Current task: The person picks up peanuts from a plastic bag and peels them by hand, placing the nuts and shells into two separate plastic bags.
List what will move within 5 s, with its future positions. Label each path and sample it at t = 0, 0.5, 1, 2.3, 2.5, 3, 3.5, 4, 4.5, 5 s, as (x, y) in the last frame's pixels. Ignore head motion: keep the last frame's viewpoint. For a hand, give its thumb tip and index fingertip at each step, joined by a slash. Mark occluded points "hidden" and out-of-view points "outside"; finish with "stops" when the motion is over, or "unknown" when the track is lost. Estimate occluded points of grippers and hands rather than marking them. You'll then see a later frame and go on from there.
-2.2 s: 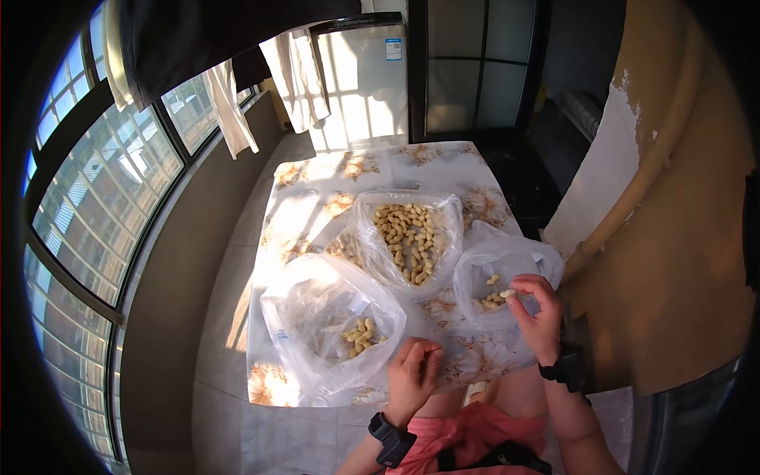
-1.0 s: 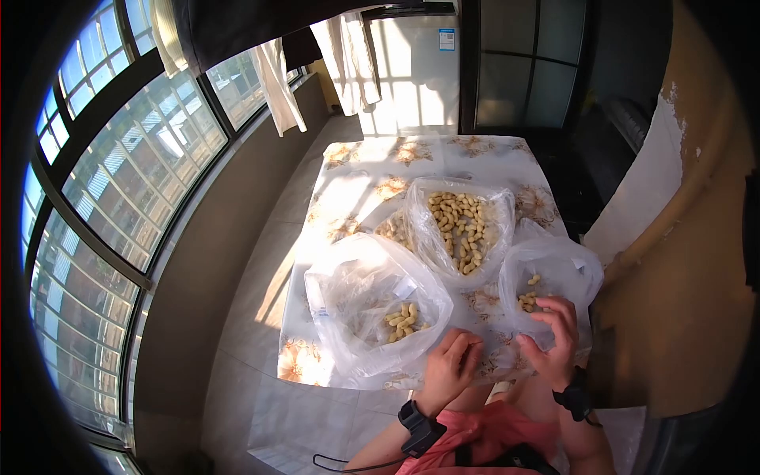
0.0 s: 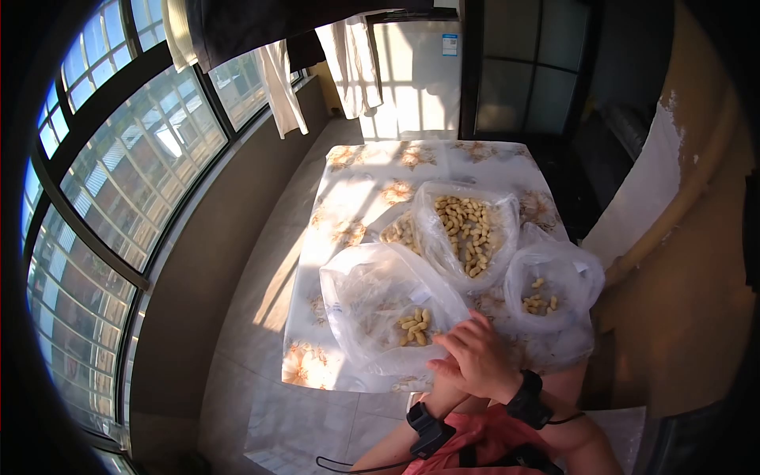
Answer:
left hand: (483, 357)/(480, 344) (492, 354)/(489, 349) (491, 349)/(480, 355) (416, 370)/(406, 376) (393, 354)/(385, 359) (389, 343)/(382, 345) (350, 346)/(342, 348) (359, 346)/(352, 349) (387, 336)/(380, 339) (455, 358)/(449, 349)
right hand: (430, 366)/(438, 339) (505, 352)/(504, 334) (509, 338)/(506, 337) (510, 347)/(508, 347) (512, 347)/(509, 347) (512, 348)/(512, 348) (513, 343)/(512, 345) (514, 343)/(513, 345) (514, 348)/(515, 347) (508, 349)/(510, 348)

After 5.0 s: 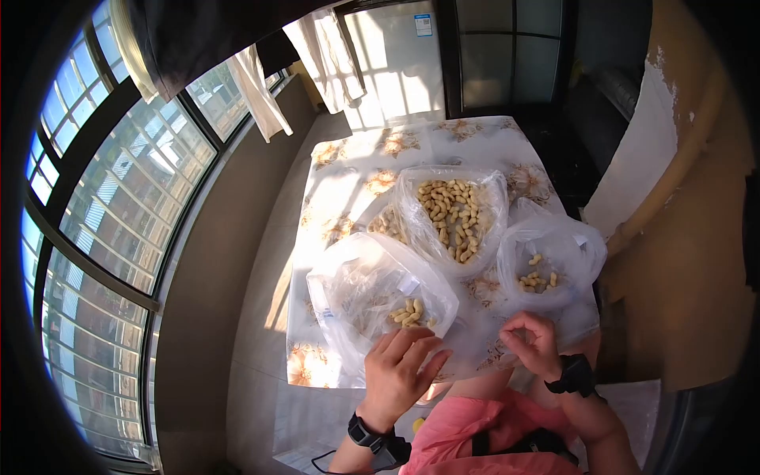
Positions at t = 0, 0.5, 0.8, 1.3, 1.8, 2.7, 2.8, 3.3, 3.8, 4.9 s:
handful of peanuts: hidden hidden hidden (452, 244) (448, 238) hidden hidden hidden (478, 378) (462, 347)
left hand: (445, 351)/(436, 343) (455, 373)/(450, 369) (456, 371)/(451, 369) (454, 378)/(449, 374) (456, 376)/(451, 374) (489, 369)/(497, 363) (480, 363)/(503, 353) (483, 372)/(501, 365) (480, 350)/(490, 342) (479, 343)/(468, 330)
right hand: (505, 335)/(507, 334) (470, 259)/(467, 252) (460, 254)/(462, 241) (452, 261)/(452, 241) (448, 239)/(449, 233) (479, 330)/(475, 321) (494, 342)/(487, 330) (471, 395)/(461, 382) (497, 365)/(495, 345) (484, 339)/(481, 332)

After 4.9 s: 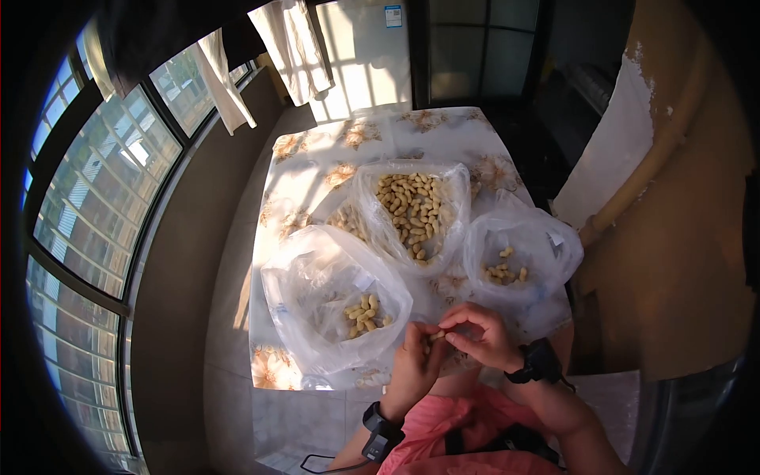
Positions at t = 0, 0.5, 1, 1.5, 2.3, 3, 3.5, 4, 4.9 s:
peanut in shell: (438, 335) (440, 333) (444, 329) (444, 332) (445, 331) (461, 323) (505, 247) stops
right hand: (448, 338)/(445, 330) (451, 339)/(446, 329) (448, 334)/(448, 325) (448, 335)/(448, 328) (447, 339)/(450, 327) (459, 334)/(460, 318) (502, 291)/(519, 259) (476, 309)/(482, 294) (447, 347)/(442, 334)

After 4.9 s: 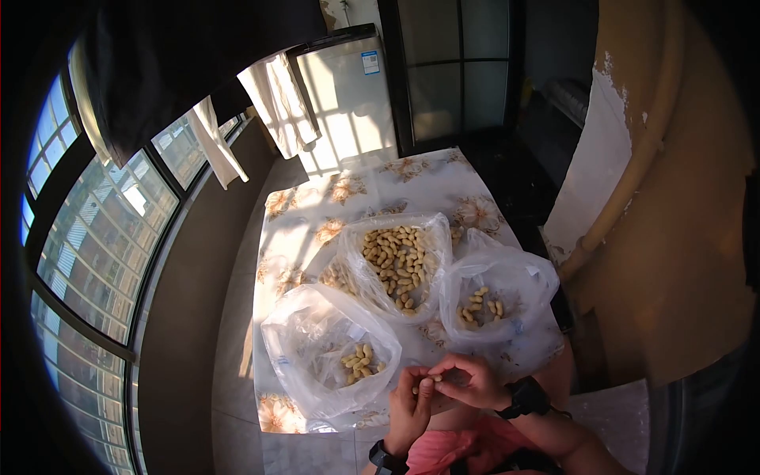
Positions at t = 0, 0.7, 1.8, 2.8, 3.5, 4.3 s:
peanut in shell: (435, 378) (436, 376) (436, 377) (435, 374) (435, 373) (374, 360)
right hand: (437, 387)/(431, 376) (439, 383)/(435, 372) (440, 378)/(437, 370) (442, 379)/(438, 366) (443, 378)/(439, 367) (383, 368)/(381, 355)

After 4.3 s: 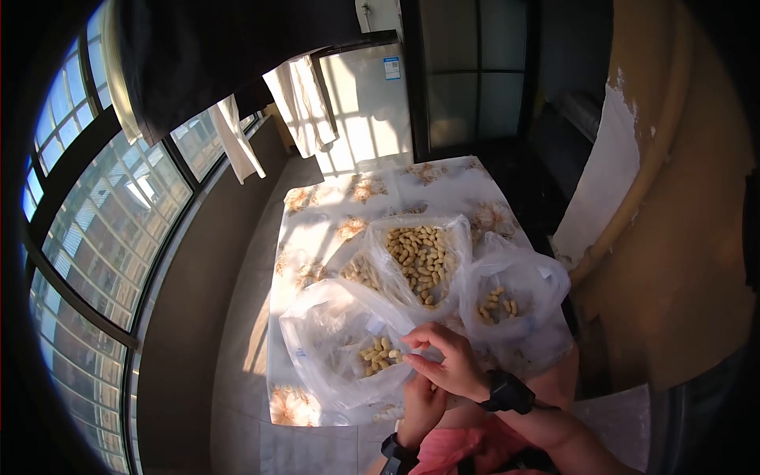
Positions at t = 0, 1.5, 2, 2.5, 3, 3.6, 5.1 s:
right hand: (407, 358)/(407, 345) (457, 375)/(456, 363) (459, 371)/(456, 356) stops

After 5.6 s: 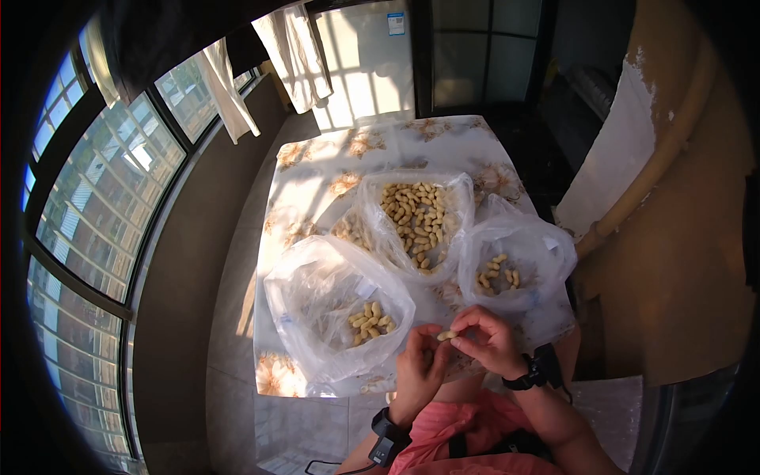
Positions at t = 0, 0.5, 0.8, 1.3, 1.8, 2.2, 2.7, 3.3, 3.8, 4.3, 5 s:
peanut in shell: (446, 335) (519, 280) hidden hidden hidden hidden hidden hidden hidden hidden hidden
right hand: (455, 342)/(456, 331) (519, 296)/(527, 287) (491, 318)/(496, 311) (437, 366)/(436, 348) (442, 355)/(446, 347) (455, 344)/(451, 341) (454, 342)/(450, 339) (457, 341)/(454, 334) (455, 341)/(450, 330) (456, 342)/(454, 331) (454, 344)/(455, 334)

